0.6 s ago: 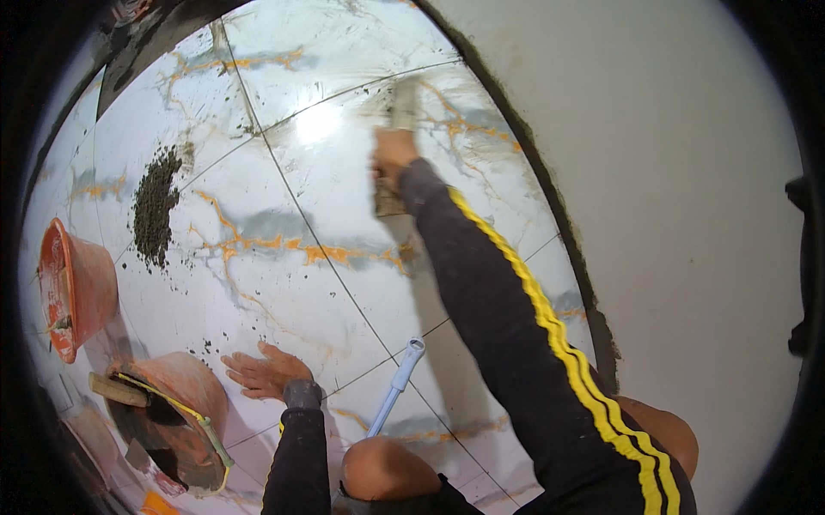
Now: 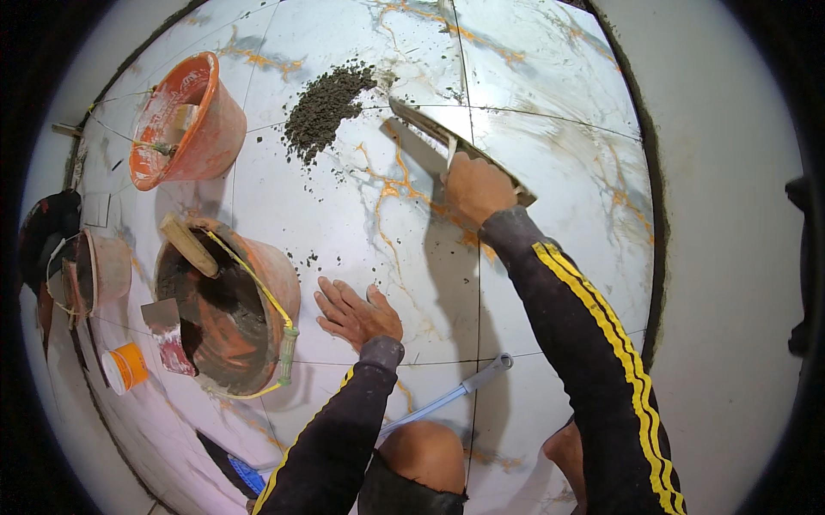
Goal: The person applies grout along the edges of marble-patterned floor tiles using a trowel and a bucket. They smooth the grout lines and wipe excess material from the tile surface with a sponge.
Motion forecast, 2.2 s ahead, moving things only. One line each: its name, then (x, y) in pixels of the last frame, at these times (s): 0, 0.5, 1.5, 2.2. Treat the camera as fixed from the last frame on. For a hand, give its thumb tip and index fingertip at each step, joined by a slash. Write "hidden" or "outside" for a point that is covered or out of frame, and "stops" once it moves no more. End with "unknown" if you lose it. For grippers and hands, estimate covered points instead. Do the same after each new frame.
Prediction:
long rectangular grout trowel: (463, 151) (484, 287) (420, 240) (408, 224)
right hand: (440, 164)/(459, 164) (494, 308)/(505, 294) (424, 249)/(437, 252) (533, 321)/(576, 298)

